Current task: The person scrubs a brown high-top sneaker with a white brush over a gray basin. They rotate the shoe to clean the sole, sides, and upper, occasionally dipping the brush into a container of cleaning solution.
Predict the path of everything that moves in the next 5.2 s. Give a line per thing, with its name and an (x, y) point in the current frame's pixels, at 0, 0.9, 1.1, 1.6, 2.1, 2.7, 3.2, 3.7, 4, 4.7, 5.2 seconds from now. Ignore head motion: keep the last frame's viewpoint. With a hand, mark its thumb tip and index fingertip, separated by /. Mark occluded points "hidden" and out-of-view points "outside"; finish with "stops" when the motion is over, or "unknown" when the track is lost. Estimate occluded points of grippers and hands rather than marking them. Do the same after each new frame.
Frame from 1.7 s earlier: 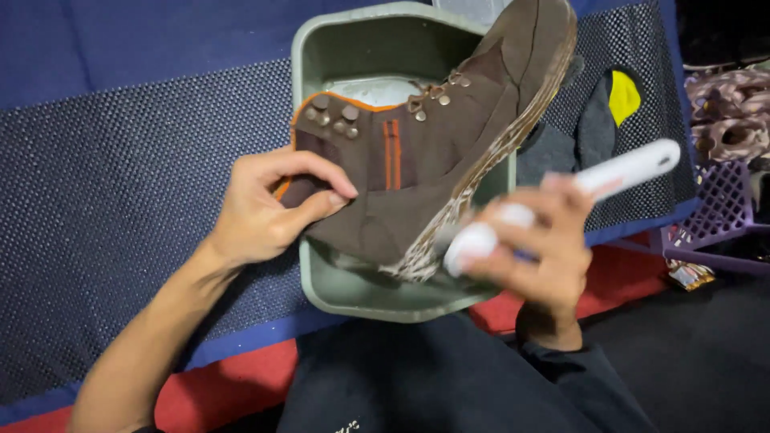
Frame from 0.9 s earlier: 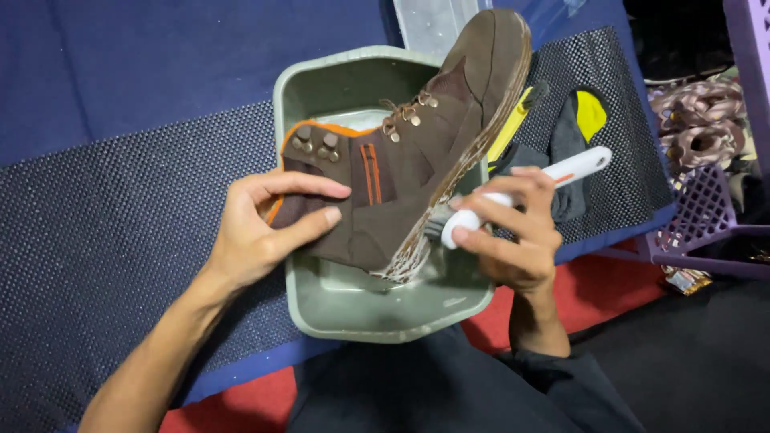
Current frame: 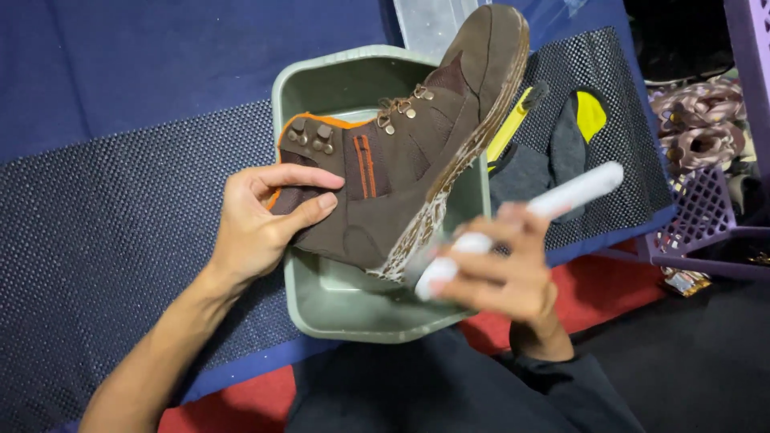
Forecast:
brown high-top sneaker: (405, 159) (401, 181) (393, 180) (390, 175) (388, 173) (394, 174) stops
white long-handled scrub brush: (519, 229) (540, 219) (549, 194) (539, 178) (538, 177) (554, 156) (575, 120) (582, 106) (586, 106) (596, 115) (586, 145)
left hand: (338, 199)/(335, 176) (326, 206)/(326, 192) (318, 207)/(318, 194) (317, 203)/(318, 190) (315, 200)/(316, 187) (318, 203)/(319, 189) (318, 203)/(320, 191) stops
right hand: (452, 272)/(431, 284) (472, 238)/(460, 258) (483, 232)/(468, 240) (478, 214)/(462, 213) (482, 213)/(464, 209) (480, 217)/(458, 209) (489, 202)/(465, 183) (475, 177)/(464, 181) (481, 159)/(465, 167) (490, 189)/(476, 184) (502, 190)/(483, 196)

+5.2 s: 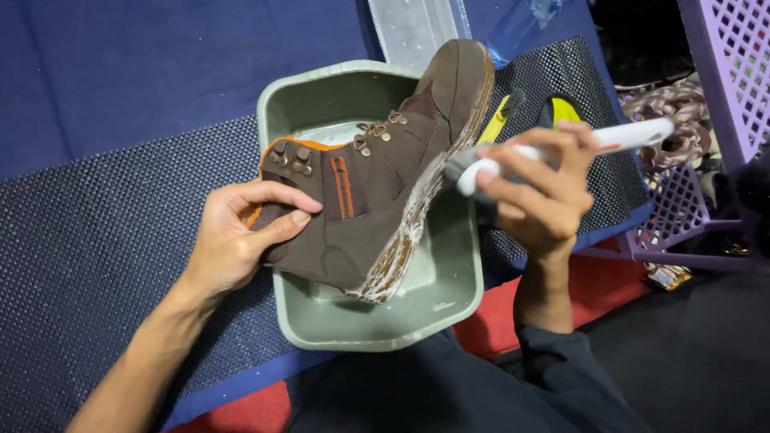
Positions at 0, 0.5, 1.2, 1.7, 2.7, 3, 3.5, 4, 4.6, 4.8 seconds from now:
white long-handled scrub brush: (562, 148) (536, 176) (501, 184) (495, 201) (484, 230) (477, 236) (473, 243) (470, 243) (494, 195) (501, 183)
left hand: (308, 217)/(313, 206) (310, 217)/(311, 205) (314, 213)/(313, 198) (314, 211)/(315, 194) (318, 214)/(321, 198) stops
right hand: (485, 193)/(468, 201) (474, 209)/(455, 212) (443, 228)/(423, 233) (449, 251)/(431, 252) (419, 273)/(410, 282) (407, 279)/(399, 289) (389, 292)/(382, 291) (398, 290)/(387, 295) (445, 236)/(431, 238) (445, 237)/(439, 236)

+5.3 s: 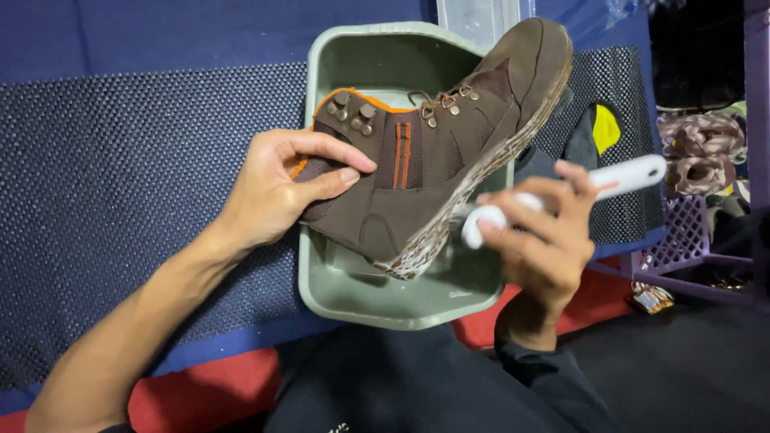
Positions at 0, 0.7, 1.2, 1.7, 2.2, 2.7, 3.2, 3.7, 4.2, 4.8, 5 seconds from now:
brown high-top sneaker: (439, 158) (440, 160) (439, 158) (437, 156) (432, 156) (426, 155) (407, 181) (399, 207) (402, 196) (436, 200) (453, 172)
white long-handled scrub brush: (562, 196) (564, 198) (571, 202) (565, 200) (582, 182) (580, 183) (580, 198) (598, 216) (585, 196) (641, 227) (613, 227)
left hand: (360, 176)/(370, 169) (359, 180)/(369, 171) (358, 177)/(368, 170) (356, 178)/(367, 171) (352, 176)/(360, 167) (344, 177)/(349, 166) (326, 183)/(328, 177) (310, 200)/(311, 195) (324, 203)/(329, 199) (336, 203)/(331, 208) (355, 184)/(357, 193)
right hand: (478, 230)/(472, 243) (457, 247)/(454, 249) (469, 230)/(466, 249) (489, 231)/(465, 235) (513, 192)/(500, 195) (521, 182)/(512, 192) (522, 197)/(510, 208) (529, 238)/(507, 236) (515, 210)/(486, 207) (554, 231)/(526, 243) (537, 217)/(509, 228)

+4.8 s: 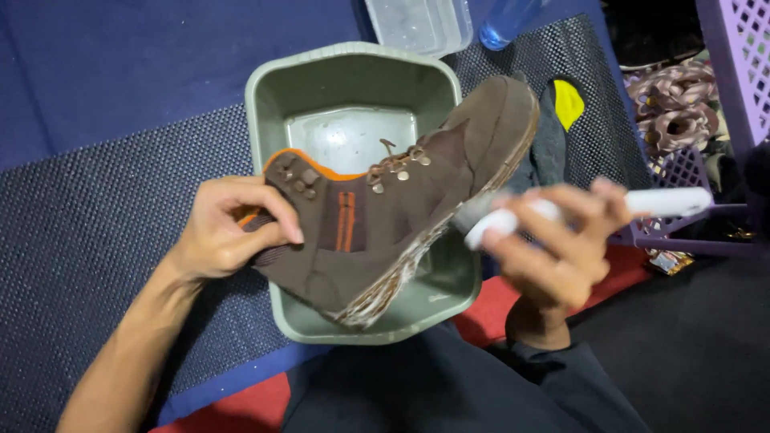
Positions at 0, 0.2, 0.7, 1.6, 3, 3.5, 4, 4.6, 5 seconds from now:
brown high-top sneaker: (392, 212) (403, 181) (394, 175) (408, 162) (389, 186) stops
white long-handled scrub brush: (584, 209) (558, 213) (538, 194) (542, 176) (552, 175) (525, 190) (535, 176) (572, 128) (552, 146)
left hand: (293, 233)/(290, 239) (308, 211)/(311, 220) (306, 210)/(298, 177) (418, 240)/(374, 123) (381, 236)/(369, 157) (383, 238)/(377, 149) (385, 242)/(378, 147) (386, 244)/(390, 130) (384, 243)/(393, 129)
right hand: (500, 227)/(480, 242) (484, 215)/(462, 229) (471, 198)/(458, 215) (486, 174)/(477, 180) (477, 233)/(452, 210) (452, 241)/(434, 229) (472, 217)/(443, 207) (502, 190)/(470, 162) (488, 178)/(461, 169)

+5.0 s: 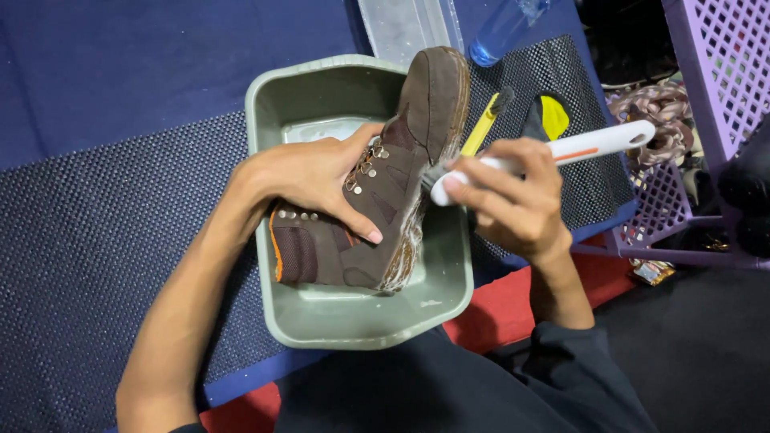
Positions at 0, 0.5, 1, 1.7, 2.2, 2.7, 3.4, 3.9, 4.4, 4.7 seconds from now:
white long-handled scrub brush: (541, 156) (544, 144) (541, 138) (532, 154) (556, 122) (554, 66) (564, 49) (570, 56) (576, 52) (556, 68)
right hand: (481, 186)/(456, 178) (483, 167)/(462, 150) (477, 163)/(457, 148) (487, 180)/(469, 166) (483, 178)/(461, 153) (491, 104)/(486, 132) (487, 104)/(484, 118) (488, 109)/(469, 117) (498, 107)/(476, 100) (486, 110)/(474, 112)

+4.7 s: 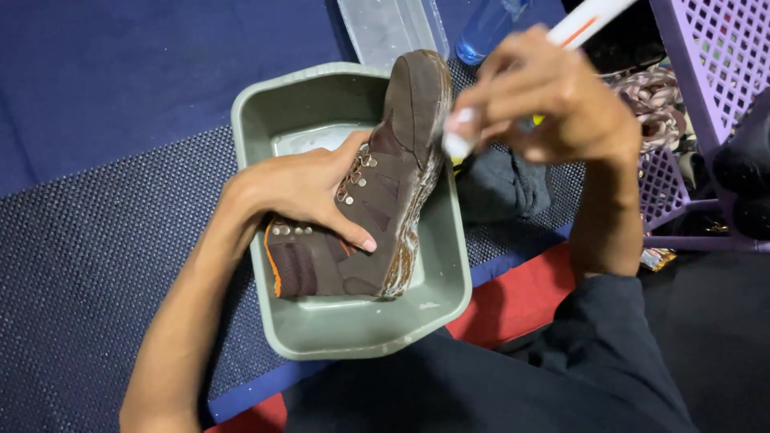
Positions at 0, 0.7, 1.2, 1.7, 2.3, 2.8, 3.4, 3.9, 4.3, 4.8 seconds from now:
brown high-top sneaker: (374, 201) (373, 200) (374, 198) (374, 199) (375, 197) (374, 199) (376, 199) (378, 198) (385, 198) (443, 193)
white long-handled scrub brush: (538, 64) (555, 58) (554, 99) (562, 122) (534, 172) (527, 165) (557, 106) (552, 114) (565, 133) (690, 186)
left hand: (370, 251)/(376, 137) (370, 249)/(377, 142) (371, 250)/(378, 141) (372, 249)/(377, 140) (371, 250)/(375, 136) (370, 251)/(377, 139) (372, 249)/(380, 135) (409, 177)/(375, 97) (428, 184)/(404, 108) (462, 230)/(479, 131)
right hand: (471, 110)/(460, 113) (484, 117)/(462, 109) (479, 158)/(458, 162) (470, 175)/(444, 167) (434, 212)/(437, 205) (451, 200)/(428, 203) (488, 153)/(460, 149) (515, 122)/(527, 92) (540, 145)/(553, 113) (596, 237)/(567, 218)

